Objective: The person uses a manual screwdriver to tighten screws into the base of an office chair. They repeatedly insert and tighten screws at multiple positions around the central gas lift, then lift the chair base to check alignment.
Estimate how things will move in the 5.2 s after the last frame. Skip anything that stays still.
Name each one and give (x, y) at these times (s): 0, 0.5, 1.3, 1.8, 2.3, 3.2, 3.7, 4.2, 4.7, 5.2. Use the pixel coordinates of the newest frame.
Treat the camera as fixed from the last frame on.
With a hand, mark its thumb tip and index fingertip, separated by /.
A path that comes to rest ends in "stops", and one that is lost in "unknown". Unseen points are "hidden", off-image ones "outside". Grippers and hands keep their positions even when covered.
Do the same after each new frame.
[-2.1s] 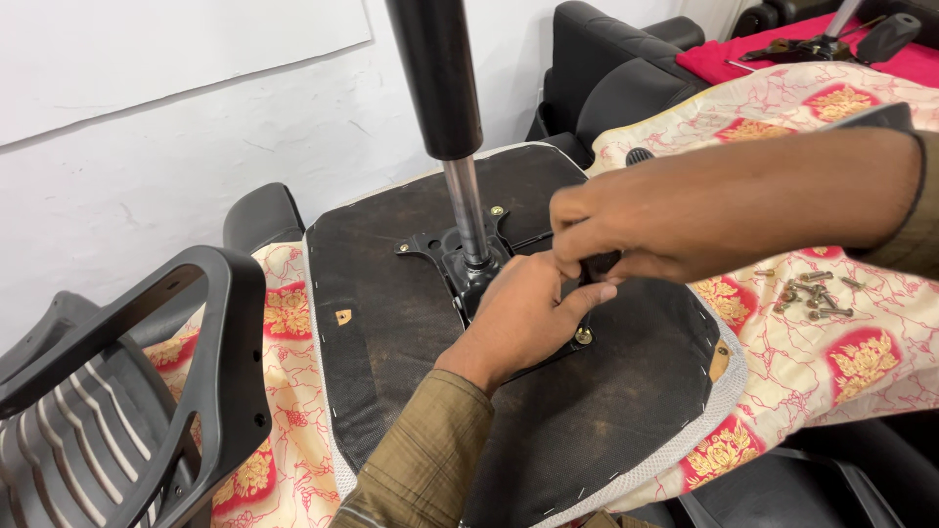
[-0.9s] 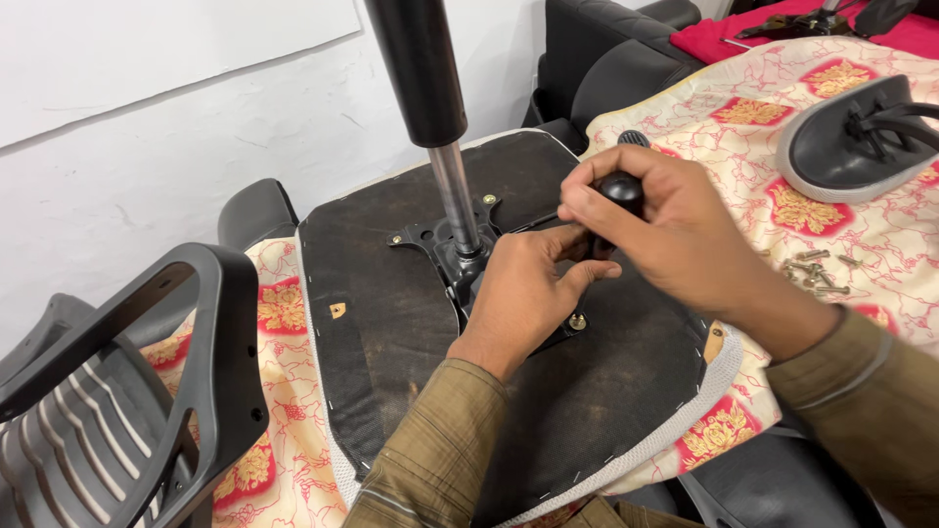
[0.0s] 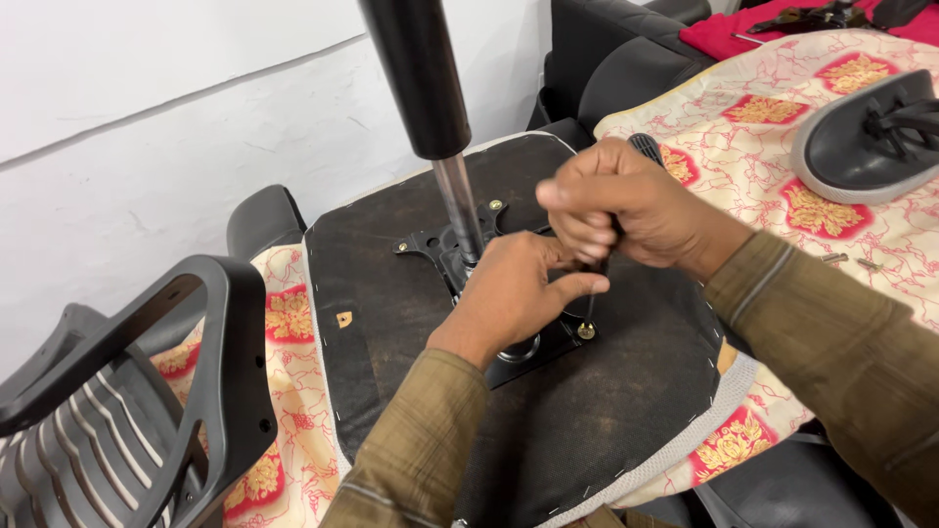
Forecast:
left hand: (606, 288)/(586, 267) (610, 289)/(594, 276) (609, 279)/(586, 266) (611, 285)/(582, 276) (605, 286)/(585, 272) (609, 293)/(579, 282) (605, 291)/(582, 284) (615, 287)/(618, 272) (618, 295)/(615, 271) (615, 291)/(597, 266)
right hand: (540, 185)/(591, 221) (526, 193)/(569, 226) (541, 162)/(576, 209) (547, 166)/(581, 216) (536, 173)/(569, 212) (524, 196)/(583, 231) (542, 202)/(599, 227) (558, 196)/(608, 228) (541, 215)/(603, 239) (543, 196)/(593, 234)

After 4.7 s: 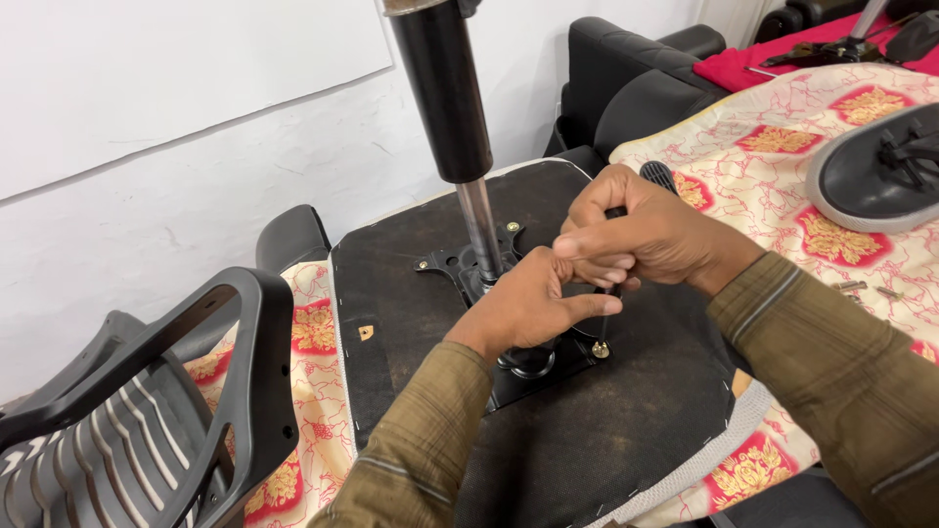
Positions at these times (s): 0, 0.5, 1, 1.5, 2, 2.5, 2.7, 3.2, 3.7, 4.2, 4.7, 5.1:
black-handled screwdriver: (612, 273) (609, 267) (601, 260) (595, 250) (593, 254) (596, 261) (596, 270) (593, 259) (588, 255) (584, 269) (573, 273) (565, 272)
left hand: (627, 304)/(625, 283) (625, 301)/(608, 278) (616, 293)/(589, 280) (604, 289)/(581, 276) (609, 292)/(586, 281) (608, 294)/(596, 285) (606, 304)/(588, 296) (602, 297)/(589, 288) (603, 298)/(580, 293) (606, 316)/(579, 257) (641, 429)/(637, 376) (656, 438)/(669, 395)
right hand: (556, 227)/(613, 250) (558, 210)/(604, 246) (543, 191)/(584, 234) (528, 191)/(568, 229) (533, 193)/(564, 227) (541, 210)/(573, 238) (530, 217)/(573, 250) (529, 199)/(565, 230) (522, 203)/(559, 229) (524, 196)/(561, 227) (497, 204)/(540, 232) (490, 201)/(532, 231)

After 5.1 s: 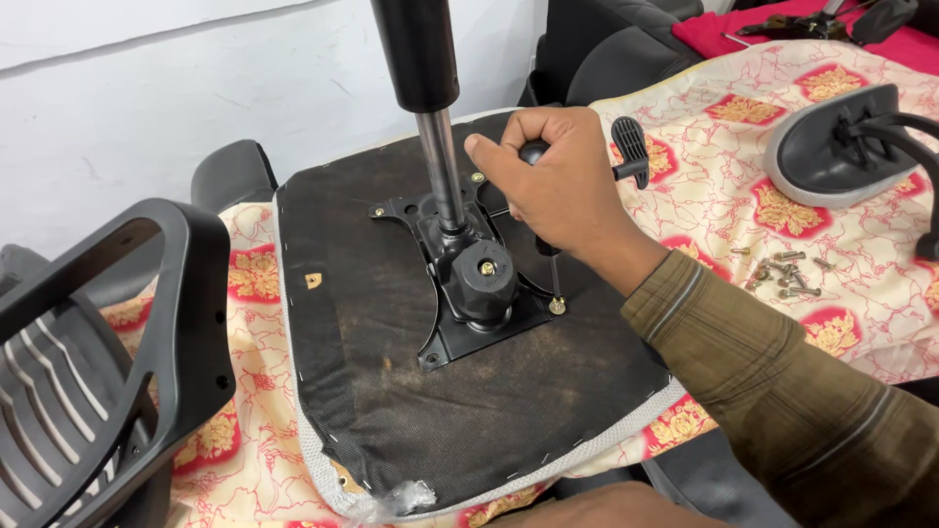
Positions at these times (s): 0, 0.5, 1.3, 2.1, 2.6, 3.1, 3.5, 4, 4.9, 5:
black-handled screwdriver: (546, 227) (571, 220) (577, 218) (566, 214) (566, 211) (576, 230) (576, 230) (578, 226) (564, 232) (566, 229)
left hand: (644, 396)/(656, 353) (540, 229)/(519, 181) (580, 249)/(588, 238) (579, 255)/(554, 252) (579, 254)/(585, 241) (580, 265)/(554, 262) (582, 276)/(574, 258) (573, 259)/(579, 241) (577, 273)/(564, 273) (576, 271)/(561, 267)
right hand: (472, 139)/(515, 178) (524, 143)/(567, 176) (515, 133)/(573, 169) (512, 131)/(543, 166) (507, 132)/(553, 171) (523, 151)/(580, 196) (524, 154)/(571, 200) (524, 132)/(557, 184) (504, 170)/(543, 200) (506, 154)/(543, 190)

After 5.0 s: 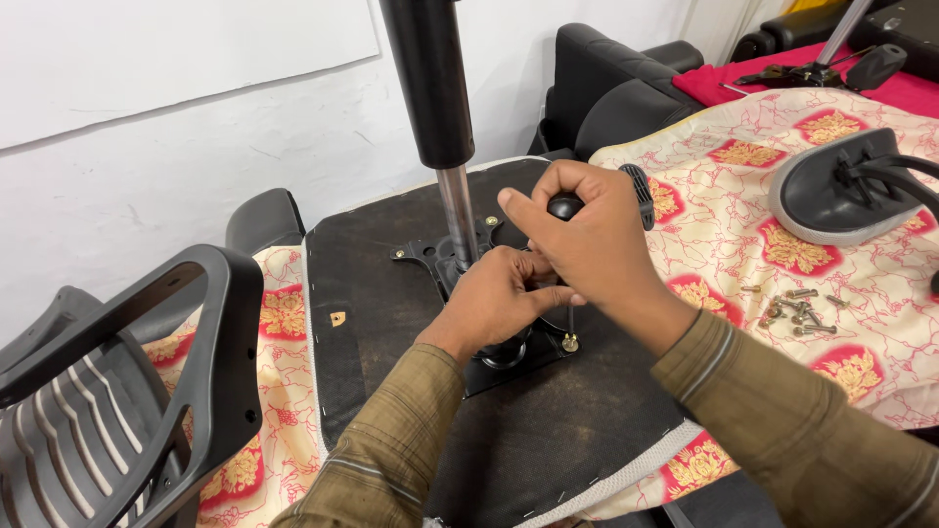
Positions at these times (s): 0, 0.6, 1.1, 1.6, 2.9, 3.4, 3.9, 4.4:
black-handled screwdriver: (568, 264) (572, 259) (577, 257) (589, 256) (593, 265) (592, 253) (586, 251) (577, 246)
left hand: (581, 301)/(568, 298) (578, 294)/(578, 281) (585, 302)/(579, 289) (580, 292)/(596, 276) (605, 304)/(588, 264) (594, 286)/(607, 266) (596, 292)/(590, 262) (594, 286)/(579, 266)
right hand: (508, 201)/(543, 231) (517, 214)/(559, 224) (544, 234)/(619, 223) (609, 260)/(590, 241) (586, 261)/(602, 226) (617, 245)/(576, 256) (593, 250)/(604, 232) (563, 231)/(604, 209)

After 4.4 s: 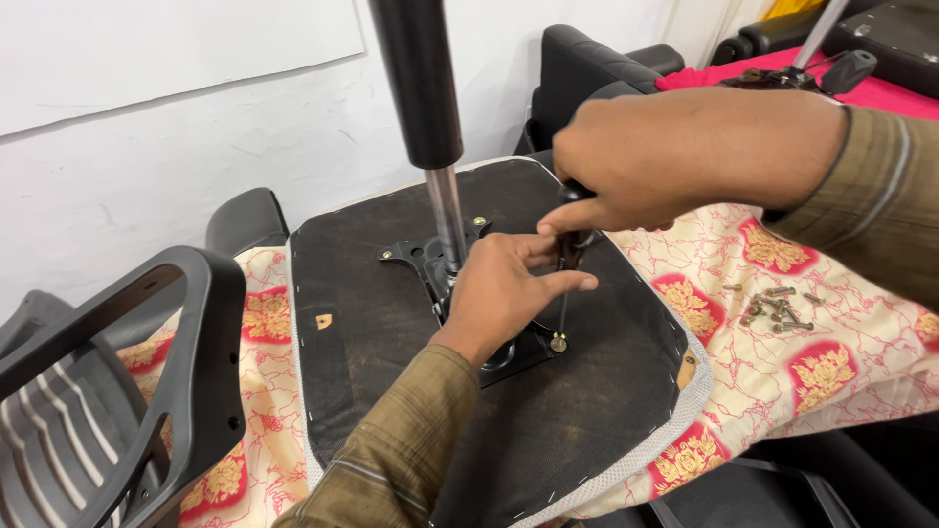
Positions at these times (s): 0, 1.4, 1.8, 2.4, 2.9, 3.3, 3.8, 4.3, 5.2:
right hand: (559, 235)/(600, 213) (551, 240)/(625, 211) (596, 244)/(573, 249) (580, 259)/(564, 229) (555, 252)/(607, 222) (583, 267)/(544, 253) (582, 255)/(540, 247) (581, 267)/(553, 242) (588, 264)/(564, 234)

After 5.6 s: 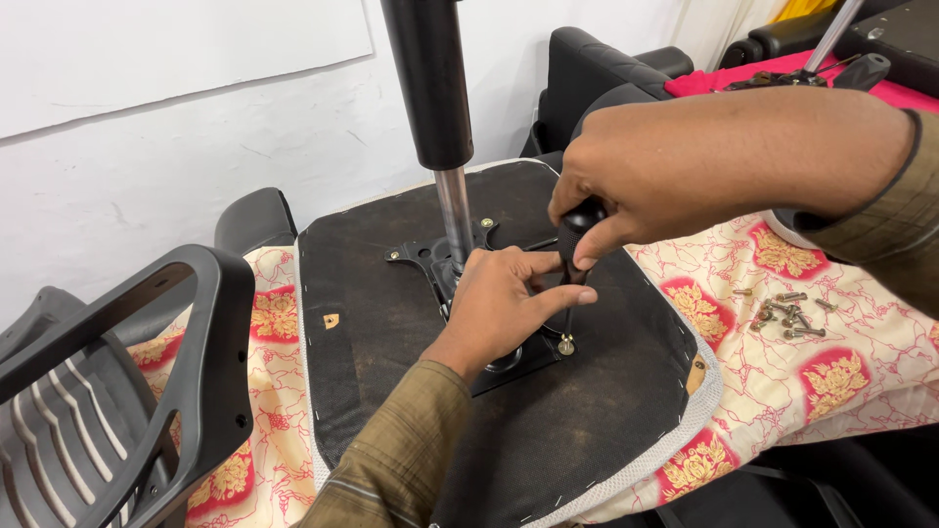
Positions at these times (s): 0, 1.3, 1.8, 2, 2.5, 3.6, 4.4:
left hand: (589, 301)/(576, 277) (580, 291)/(580, 279) (579, 291)/(577, 277) (581, 298)/(579, 282) (590, 310)/(576, 297) (593, 305)/(585, 293) (599, 299)/(569, 285)
right hand: (587, 270)/(586, 225) (578, 253)/(562, 206) (573, 257)/(555, 212) (590, 259)/(565, 241) (574, 269)/(619, 235) (601, 271)/(551, 272) (570, 258)/(557, 197)

